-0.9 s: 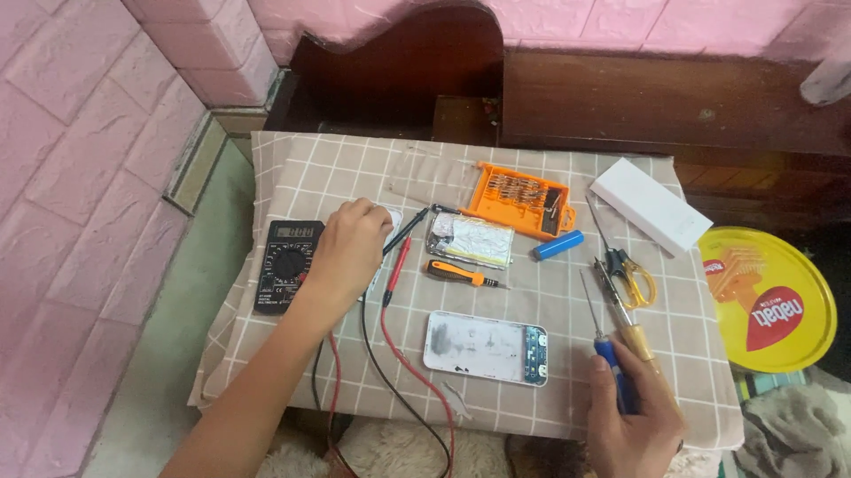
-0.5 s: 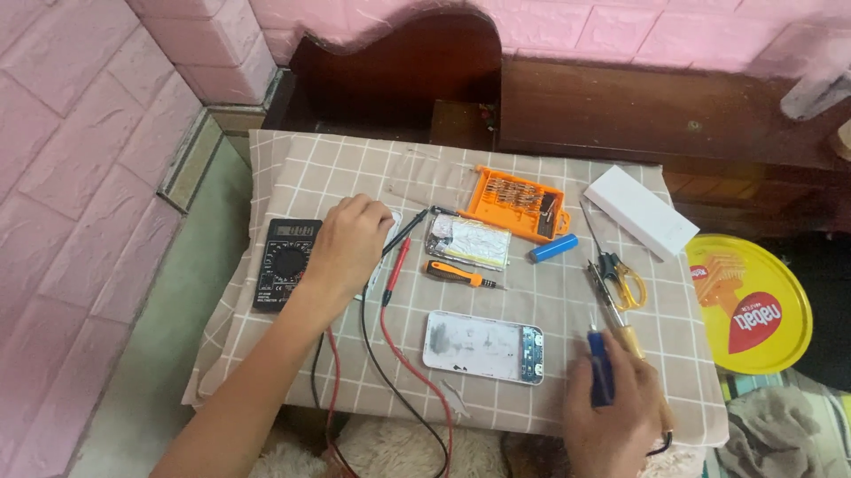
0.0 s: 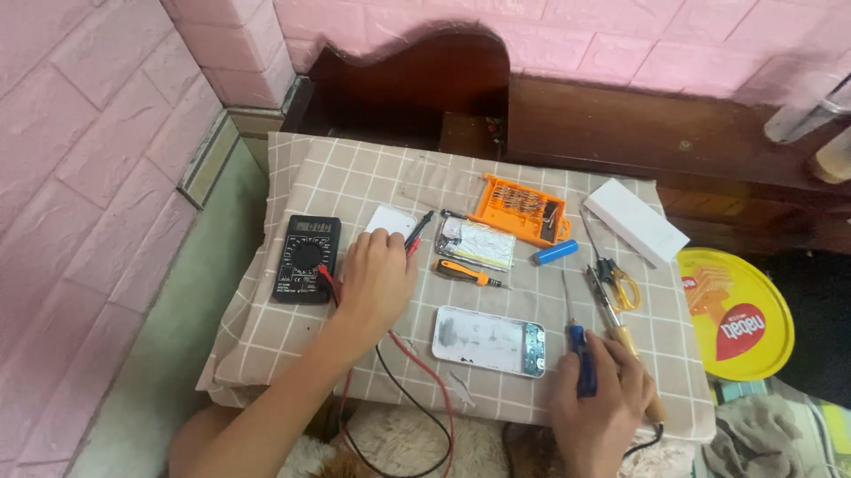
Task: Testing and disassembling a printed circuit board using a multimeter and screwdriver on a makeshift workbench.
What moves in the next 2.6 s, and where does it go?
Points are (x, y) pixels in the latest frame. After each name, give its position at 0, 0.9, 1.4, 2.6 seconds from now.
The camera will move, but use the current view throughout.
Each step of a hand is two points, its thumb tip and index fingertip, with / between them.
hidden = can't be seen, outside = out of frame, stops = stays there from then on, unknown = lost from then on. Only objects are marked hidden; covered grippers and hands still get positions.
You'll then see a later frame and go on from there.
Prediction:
red multimeter probe: (410, 252) hidden hidden (446, 347)
black multimeter probe: (416, 231) (416, 246) (531, 408) (550, 327)
left hand: (408, 256)/(398, 250) (397, 267)/(393, 261) (490, 468)/(487, 423) (442, 344)/(452, 352)
right hand: (570, 361)/(586, 338) (579, 377)/(593, 353) (506, 432)/(512, 408) (568, 348)/(557, 307)

